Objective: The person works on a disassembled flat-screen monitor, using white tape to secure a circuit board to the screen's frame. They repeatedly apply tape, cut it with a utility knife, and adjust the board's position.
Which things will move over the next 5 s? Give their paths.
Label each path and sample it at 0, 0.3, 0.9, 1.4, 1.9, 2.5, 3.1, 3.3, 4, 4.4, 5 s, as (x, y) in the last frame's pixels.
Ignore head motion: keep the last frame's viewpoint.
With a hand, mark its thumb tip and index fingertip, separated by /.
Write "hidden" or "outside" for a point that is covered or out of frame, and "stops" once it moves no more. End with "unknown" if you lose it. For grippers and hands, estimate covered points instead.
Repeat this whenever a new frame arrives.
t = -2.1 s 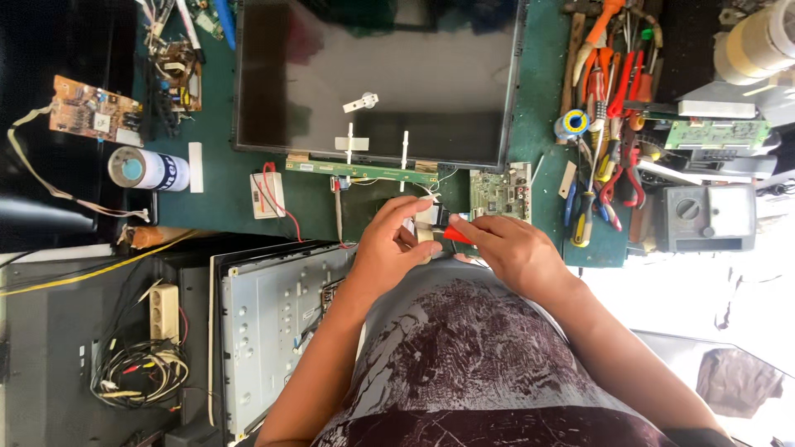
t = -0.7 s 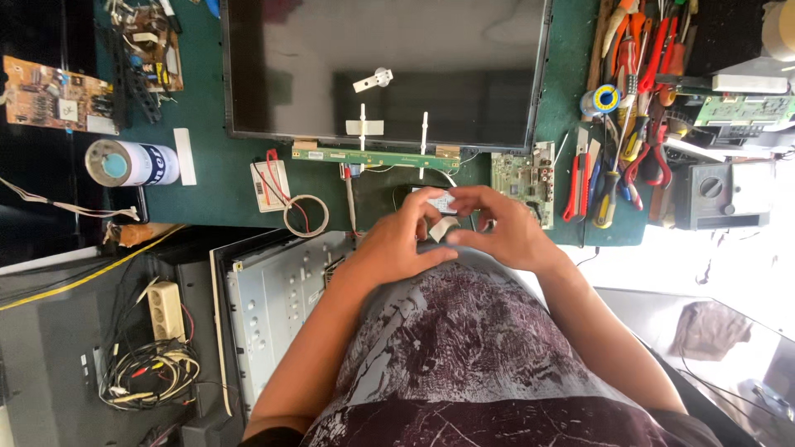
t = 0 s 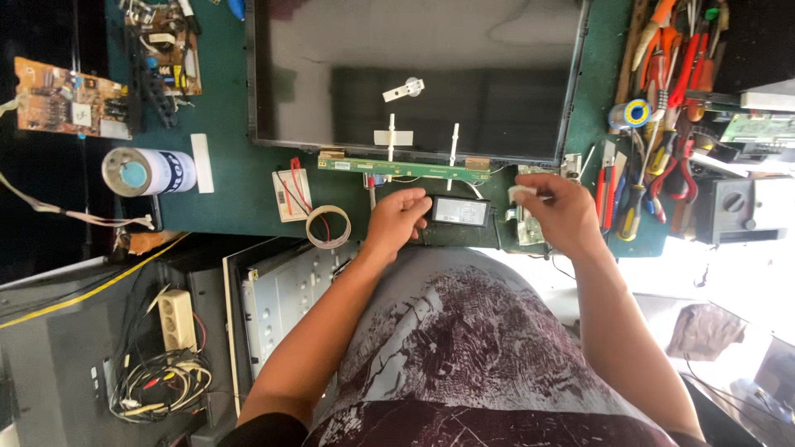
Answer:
piece of white tape: (522, 194) (503, 163) (479, 147) (472, 148) (468, 148) (452, 146) stops
left hand: (427, 202)/(421, 194) (434, 177)/(446, 161) (447, 131)/(449, 138) (446, 131)/(445, 138) (449, 126)/(444, 130) (453, 128)/(449, 130) (451, 137)/(448, 135) (451, 139)/(447, 136) (445, 148)/(448, 133) (449, 153)/(446, 135) (451, 151)/(455, 121)
right hand: (518, 194)/(519, 177) (508, 164)/(512, 155) (487, 151)/(488, 142) (479, 150)/(480, 142) (477, 150)/(477, 135) (462, 150)/(476, 137) (455, 151)/(473, 138) (453, 151)/(472, 137) (455, 149)/(475, 134) (460, 153)/(484, 133) (459, 150)/(483, 130)

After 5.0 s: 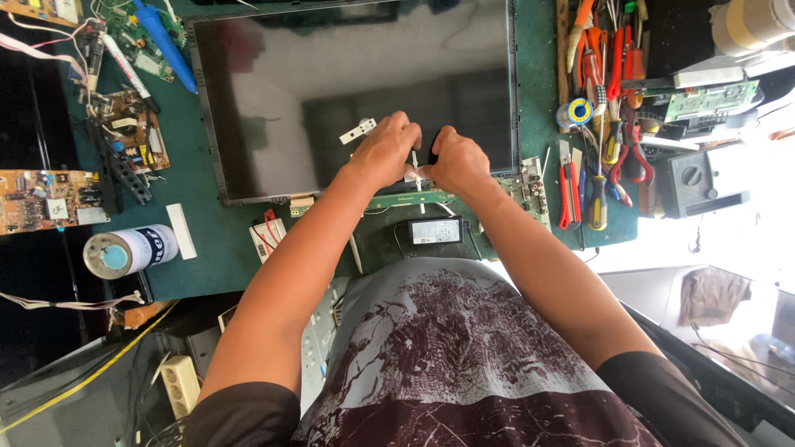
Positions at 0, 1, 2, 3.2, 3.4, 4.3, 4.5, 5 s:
roll of masking tape: (319, 272) (319, 272) (319, 272) (319, 272) (319, 272) (309, 278) (315, 276) (422, 290)
left hand: (415, 178)/(412, 150) (401, 206)/(410, 175) (339, 208)/(347, 178) (340, 219)/(332, 200) (335, 213)/(330, 202) (329, 289)/(327, 283) (330, 296)/(330, 290) (419, 318)/(421, 309)
right hand: (422, 176)/(441, 154) (447, 193)/(424, 169) (386, 204)/(357, 176) (501, 243)/(500, 228) (504, 239)/(502, 225) (539, 213)/(537, 204) (526, 207)/(520, 199) (437, 297)/(428, 271)

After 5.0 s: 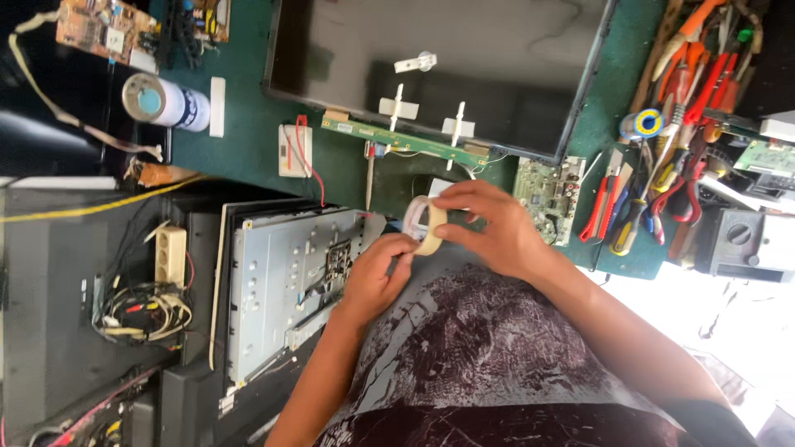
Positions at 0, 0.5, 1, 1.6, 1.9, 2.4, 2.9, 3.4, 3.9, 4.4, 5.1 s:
roll of masking tape: (425, 225) (441, 226) (456, 225) (450, 230) (442, 214) (432, 222) (435, 223) (441, 228) (273, 174) (243, 151) (251, 151)
red utility knife: (605, 199) (605, 199) (605, 199) (606, 192) (607, 189) (514, 220) (474, 219) (479, 222) (621, 178) (603, 181) (571, 168)
piece of white tape: hidden hidden hidden hidden hidden (436, 184) (444, 189) (448, 192) (246, 131) (267, 127) (373, 191)
left hand: (411, 253)/(416, 246) (433, 258)/(430, 228) (461, 228)/(448, 206) (458, 217)/(464, 196) (450, 221)/(442, 179) (446, 221)/(434, 181) (450, 224)/(442, 183) (456, 229)/(450, 187) (282, 162)/(247, 133) (297, 151)/(276, 126) (371, 209)/(375, 163)
right hand: (437, 231)/(438, 203) (459, 213)/(464, 216) (490, 210)/(494, 217) (589, 177)/(601, 171) (597, 200)/(624, 190) (515, 231)/(508, 208) (475, 232)/(470, 205) (478, 233)/(472, 207) (608, 189)/(617, 186) (579, 177)/(596, 170) (385, 199)/(393, 185)

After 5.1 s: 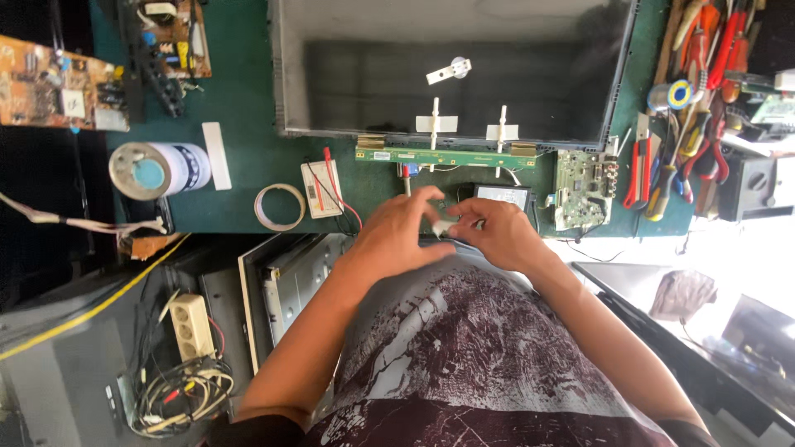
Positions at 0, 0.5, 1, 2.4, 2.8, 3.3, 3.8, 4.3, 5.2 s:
piece of white tape: (441, 227) (452, 179) (443, 167) (436, 165) (436, 162) stops
left hand: (451, 249)/(440, 198) (434, 171)/(429, 168) (433, 164)/(429, 169) (426, 167)/(428, 171) (425, 166)/(426, 170) (428, 159)/(425, 170) (432, 157)/(431, 168) (432, 156)/(430, 173) (431, 156)/(419, 179)
right hand: (453, 232)/(454, 213) (452, 176)/(455, 182) (447, 167)/(451, 171) (438, 164)/(444, 175) (442, 162)/(441, 176) (441, 160)/(435, 176) (442, 162)/(435, 176) (439, 167)/(442, 177) (430, 174)/(449, 176)

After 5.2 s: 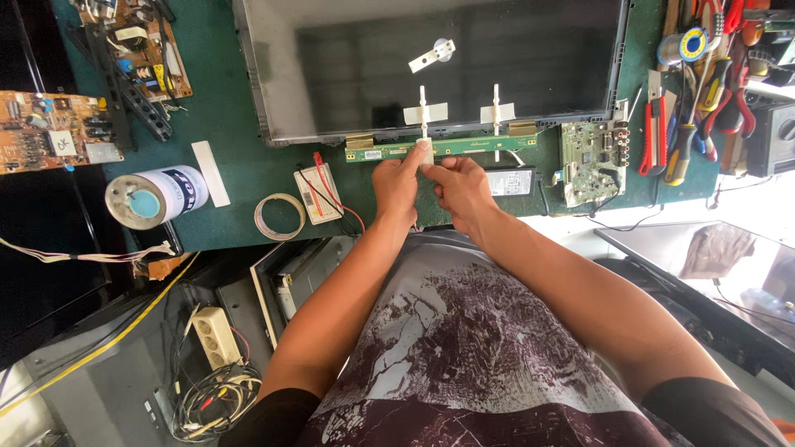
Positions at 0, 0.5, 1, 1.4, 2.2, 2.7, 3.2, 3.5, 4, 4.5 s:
left hand: (423, 148)/(413, 173) (425, 147)/(414, 177) (424, 146)/(414, 178) (424, 145)/(415, 178) (418, 143)/(416, 173) (422, 160)/(414, 162) (421, 158)/(408, 157) (423, 158)/(409, 159) (416, 156)/(404, 159) (361, 200)/(355, 200)
right hand: (423, 168)/(444, 166) (429, 171)/(441, 174) (424, 167)/(426, 168) (426, 161)/(426, 166) (427, 159)/(428, 166) (432, 175)/(434, 176) (505, 155)/(507, 158) (499, 152)/(506, 160) (499, 152)/(509, 159) (514, 169)/(512, 171)

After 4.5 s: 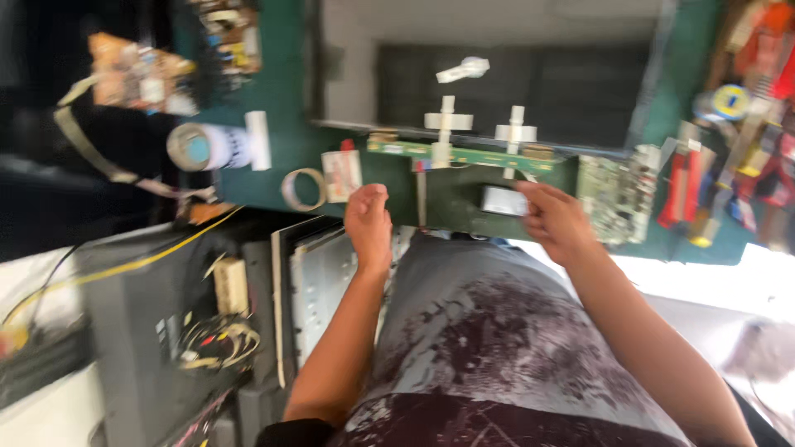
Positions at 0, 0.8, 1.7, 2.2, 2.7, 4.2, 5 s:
roll of masking tape: (304, 190) (473, 202) (533, 237) (558, 252) (539, 232) (492, 230) (291, 192)
red utility knife: (681, 183) (681, 183) (681, 183) (681, 183) (698, 170) (582, 216) (697, 180)
piece of white tape: hidden hidden hidden hidden (533, 198) (492, 186) (326, 161)
left hand: (382, 187)/(377, 187) (473, 232)/(468, 225) (538, 244)/(521, 220) (567, 233)/(572, 227) (546, 230)/(530, 192) (498, 220)/(483, 180) (355, 174)/(325, 162)
right hand: (527, 189)/(526, 191) (510, 237)/(520, 203) (548, 227)/(553, 222) (607, 205)/(612, 190) (688, 186)/(712, 173) (598, 223)/(587, 207) (675, 185)/(694, 180)

